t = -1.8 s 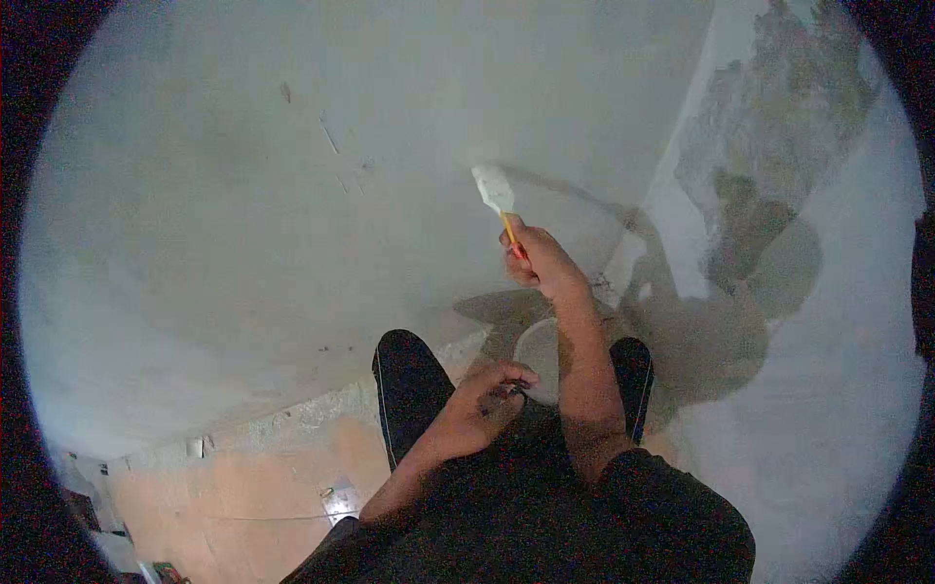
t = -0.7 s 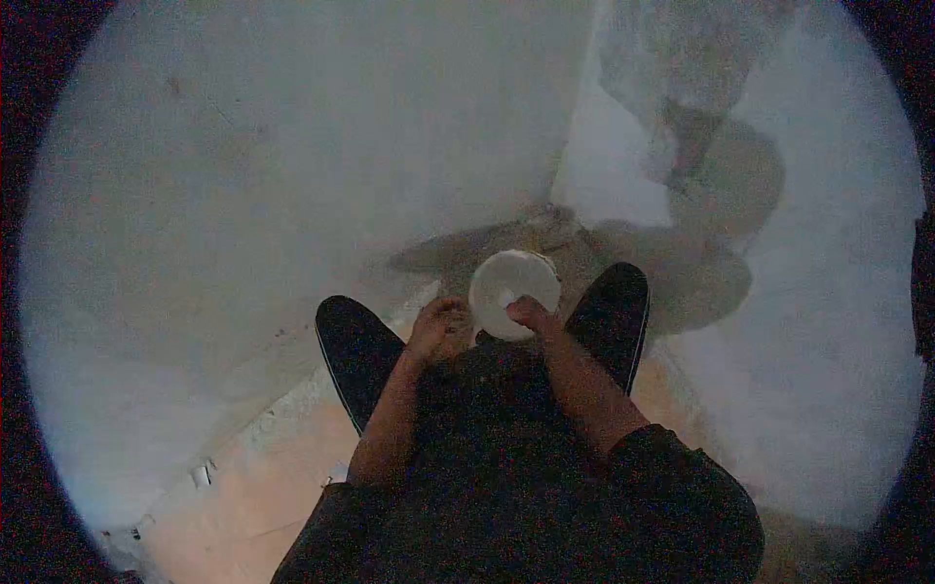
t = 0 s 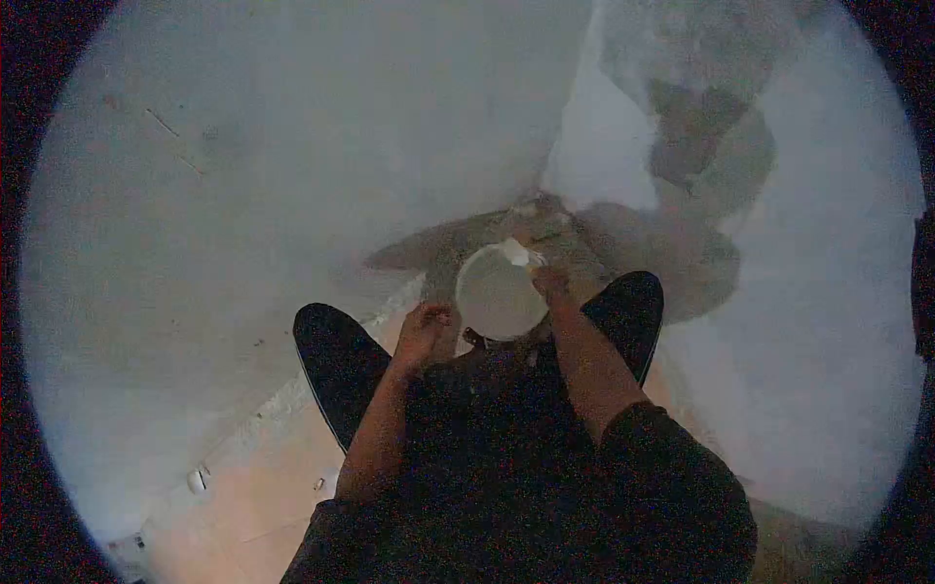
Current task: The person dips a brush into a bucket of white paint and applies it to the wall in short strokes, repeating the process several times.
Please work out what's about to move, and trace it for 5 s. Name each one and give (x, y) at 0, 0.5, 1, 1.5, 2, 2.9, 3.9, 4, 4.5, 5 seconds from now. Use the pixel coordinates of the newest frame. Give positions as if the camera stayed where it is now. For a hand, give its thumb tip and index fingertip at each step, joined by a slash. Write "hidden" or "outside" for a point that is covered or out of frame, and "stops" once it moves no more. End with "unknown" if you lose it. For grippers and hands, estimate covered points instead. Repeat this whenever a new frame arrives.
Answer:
paintbrush with yellow and orange handle: (527, 260) (470, 266) (479, 264) (523, 294) (555, 294) (486, 310) (458, 326) (455, 324) (455, 330) (454, 346)
white paint bucket: (503, 292) (497, 287) (498, 269) (546, 282) (573, 278) (514, 305) (454, 339) (451, 337) (454, 344) (454, 344)
left hand: (444, 317)/(446, 307) (436, 319)/(441, 313) (448, 325)/(448, 320) (476, 324)/(485, 319) (489, 340)/(496, 342) (479, 368)/(480, 351) (449, 377)/(436, 370) (445, 374)/(430, 367) (447, 377)/(432, 372) (446, 390)/(431, 384)
right hand: (547, 275)/(562, 280) (485, 272)/(487, 278) (501, 263)/(499, 263) (545, 293)/(544, 292) (571, 284)/(568, 284) (501, 298)/(498, 296) (463, 323)/(459, 317) (459, 323)/(457, 317) (456, 329)/(461, 326) (470, 341)/(469, 342)

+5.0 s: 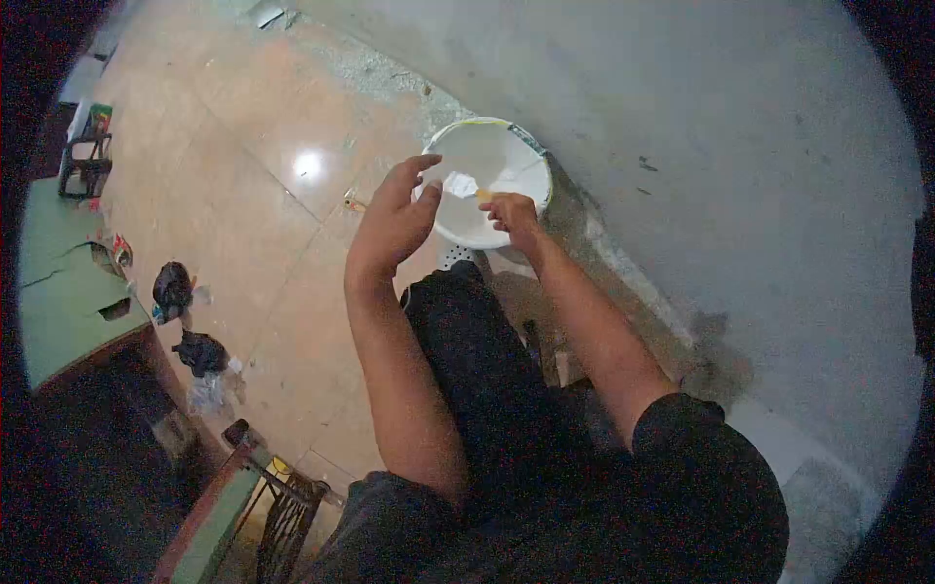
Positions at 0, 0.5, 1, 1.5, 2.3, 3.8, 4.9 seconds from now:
paintbrush with yellow and orange handle: (475, 191) (506, 230) (511, 243) (535, 259) (782, 410) hidden hidden
left hand: (438, 180)/(436, 160) (483, 218)/(485, 195) (482, 201)/(482, 179) (477, 184)/(501, 160) (739, 467)/(742, 448) unknown
right hand: (487, 209)/(485, 208) (509, 258)/(510, 247) (512, 270)/(519, 266) (543, 274)/(529, 279) (762, 437)/(768, 424) unknown

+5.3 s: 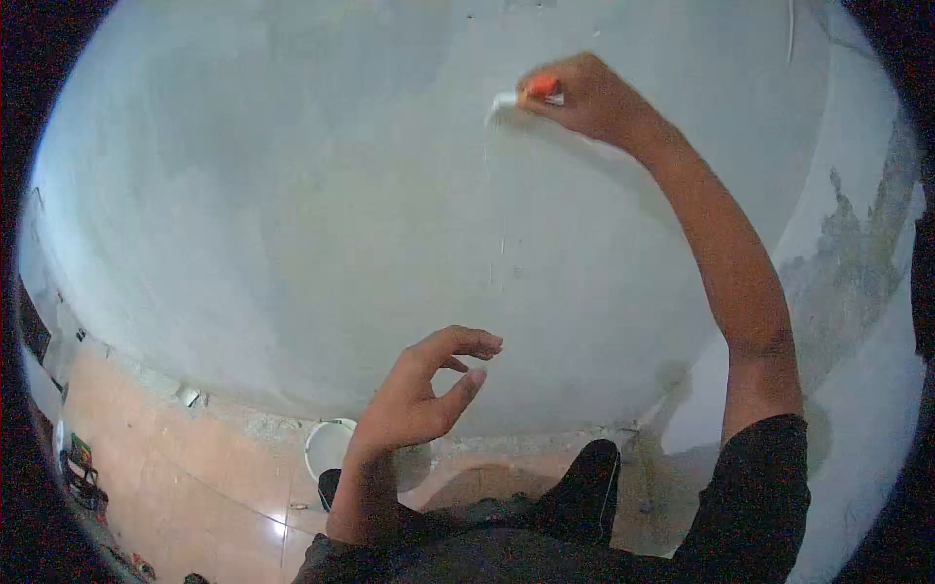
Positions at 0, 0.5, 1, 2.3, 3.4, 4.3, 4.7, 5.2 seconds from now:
paintbrush with yellow and orange handle: (519, 99) (505, 224) (541, 140) (520, 194) (501, 185) (496, 98) (498, 266) (545, 229)
left hand: (479, 374)/(495, 348) (470, 366)/(482, 336) (487, 385)/(501, 358) (499, 380)/(513, 354) (478, 413)/(491, 389) (477, 401)/(495, 372) (472, 387)/(489, 358) (497, 529)/(499, 515)
right hand: (522, 114)/(530, 103) (520, 258)/(515, 249) (544, 147)/(548, 139) (523, 205)/(523, 195) (506, 214)/(505, 200) (507, 115)/(494, 103) (504, 296)/(501, 288) (552, 250)/(548, 238)

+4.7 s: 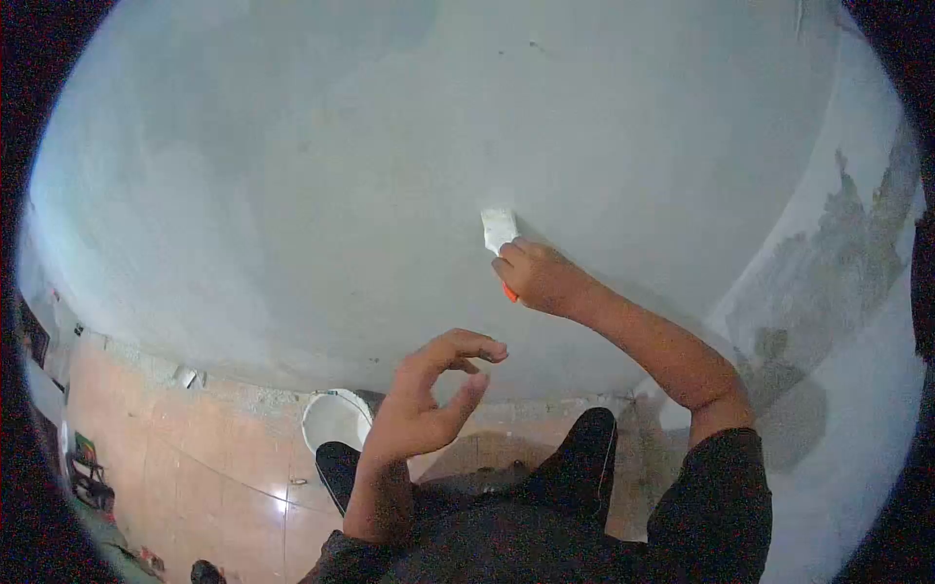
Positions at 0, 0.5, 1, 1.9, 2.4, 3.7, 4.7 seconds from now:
paintbrush with yellow and orange handle: (504, 250) (556, 219) (523, 274) (528, 266) (538, 268) (557, 177) (553, 176)
left hand: (483, 381)/(500, 353) (520, 531)/(520, 516) outside/(506, 565) (484, 331)/(492, 339) (486, 327)/(493, 334) (513, 363)/(514, 350) (527, 373)/(532, 359)
right hand: (510, 280)/(507, 272) (561, 239)/(559, 229) (523, 312)/(524, 298) (528, 299)/(523, 278) (544, 300)/(537, 278) (564, 193)/(558, 184) (568, 180)/(559, 175)

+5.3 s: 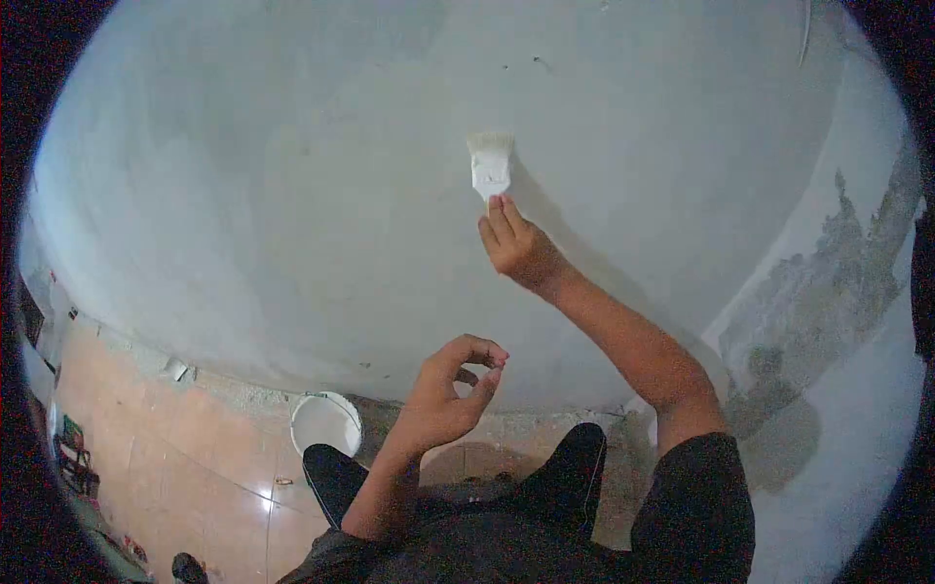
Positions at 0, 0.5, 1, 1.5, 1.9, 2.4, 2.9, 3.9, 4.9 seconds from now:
paintbrush with yellow and orange handle: (494, 193) (515, 176) (507, 65) (512, 237) (568, 126) (508, 293) (430, 414) (338, 441) (333, 451)
left hand: (498, 373)/(501, 359) (488, 332)/(492, 314) (490, 358)/(495, 337) (515, 385)/(520, 363) (544, 424)/(552, 406) (488, 415)/(487, 401) (367, 400)/(366, 395) (263, 412)/(256, 405) (260, 412)/(254, 407)
right hand: (499, 233)/(490, 218) (522, 181)/(518, 174) (517, 95)/(506, 79) (521, 254)/(510, 244) (572, 145)/(567, 129) (499, 333)/(496, 318) (432, 418)/(436, 413) (341, 438)/(341, 440) (338, 457)/(339, 458)

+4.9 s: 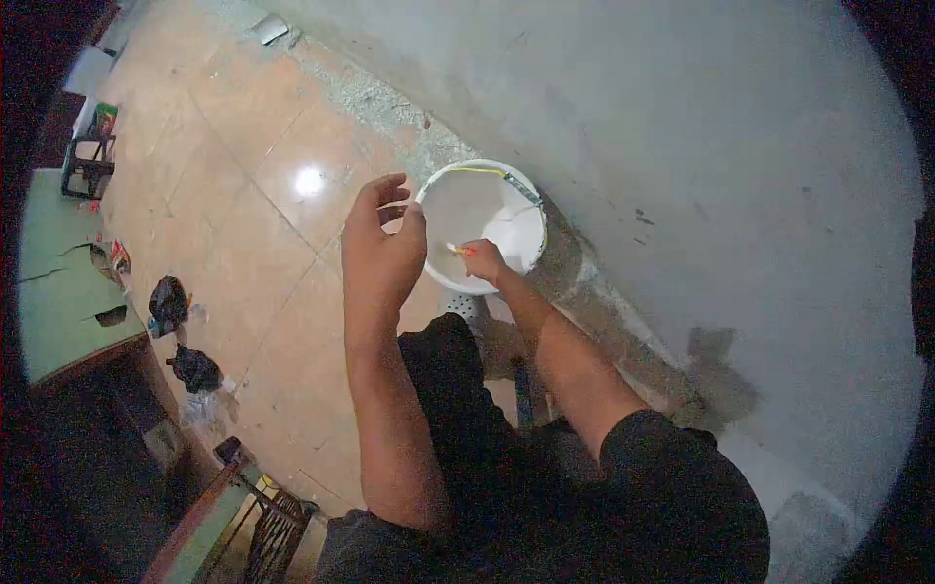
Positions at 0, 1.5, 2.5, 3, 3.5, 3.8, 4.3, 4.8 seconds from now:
paintbrush with yellow and orange handle: (459, 251) (471, 253) (770, 451) (883, 440) (863, 443) hidden (831, 408) hidden
left hand: (415, 206)/(401, 178) (399, 183)/(391, 155) (698, 445)/(713, 429) (777, 547)/(786, 541) (790, 548)/(799, 541) (789, 559)/(801, 553) (776, 562)/(792, 557) (783, 567)/(794, 560)
right hand: (462, 265)/(461, 265) (498, 269)/(487, 257) (742, 483)/(744, 473) (854, 456)/(878, 454) (854, 457)/(851, 449) unknown

